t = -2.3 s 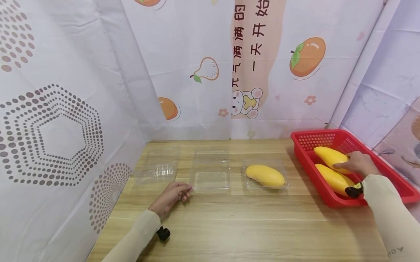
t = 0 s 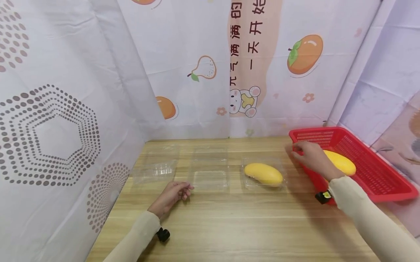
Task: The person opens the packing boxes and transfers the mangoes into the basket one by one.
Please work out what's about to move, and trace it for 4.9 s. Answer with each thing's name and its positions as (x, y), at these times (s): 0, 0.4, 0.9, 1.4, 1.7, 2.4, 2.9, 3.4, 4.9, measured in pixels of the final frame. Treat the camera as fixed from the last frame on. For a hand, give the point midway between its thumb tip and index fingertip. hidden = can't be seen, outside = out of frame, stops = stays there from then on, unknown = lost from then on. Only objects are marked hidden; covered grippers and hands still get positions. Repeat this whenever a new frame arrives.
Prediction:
left hand: (188, 188) (188, 186) (198, 191) (216, 194) (228, 195) (241, 192) (244, 189) (246, 188) (248, 186)
right hand: (293, 152) (273, 160) (266, 171) (260, 175) (254, 182) (251, 188) (248, 187) stops

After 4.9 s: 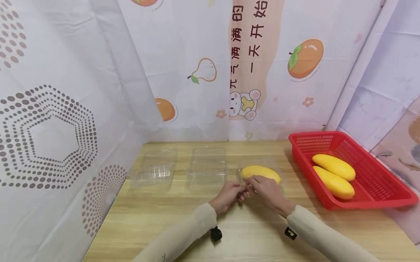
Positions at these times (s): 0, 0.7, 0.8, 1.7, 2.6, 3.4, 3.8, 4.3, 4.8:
right hand: (249, 188) (263, 187) (263, 185) (264, 185) (266, 161) (279, 141) (279, 139) (276, 154) (276, 159)

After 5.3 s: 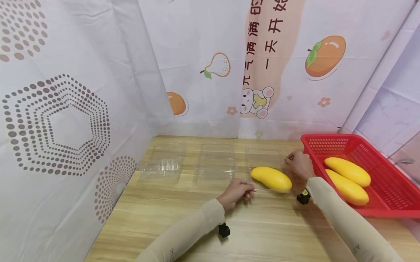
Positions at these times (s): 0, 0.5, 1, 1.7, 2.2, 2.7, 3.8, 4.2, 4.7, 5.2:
yellow mango: (272, 178) (272, 178) (271, 178) (271, 178) (271, 177) (270, 177) (270, 176) (271, 175) (273, 171) (275, 169)
right hand: (287, 161) (282, 163) (277, 174) (277, 181) (276, 181) (274, 182) (274, 182) (277, 179) (279, 176) (282, 173)

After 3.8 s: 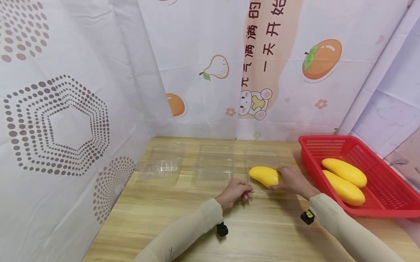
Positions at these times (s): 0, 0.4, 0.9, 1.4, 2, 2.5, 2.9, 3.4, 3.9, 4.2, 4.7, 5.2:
yellow mango: (268, 176) (270, 175) (271, 171) (273, 169) (277, 166) (281, 164) (287, 162) (292, 160) (299, 161) (302, 160) (308, 159) (312, 157)
right hand: (272, 182) (275, 179) (277, 176) (279, 174) (284, 171) (288, 169) (293, 167) (300, 166) (307, 166) (309, 166) (316, 165) (320, 164)

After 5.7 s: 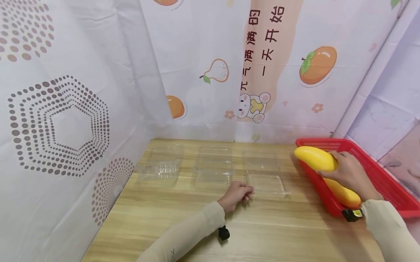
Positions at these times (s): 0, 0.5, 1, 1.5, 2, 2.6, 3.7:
yellow mango: (317, 159) (327, 160) (336, 162) (350, 165) (364, 175) (369, 187) (362, 194)
right hand: (324, 165) (333, 168) (344, 170) (360, 173) (373, 185) (377, 200) (375, 202)

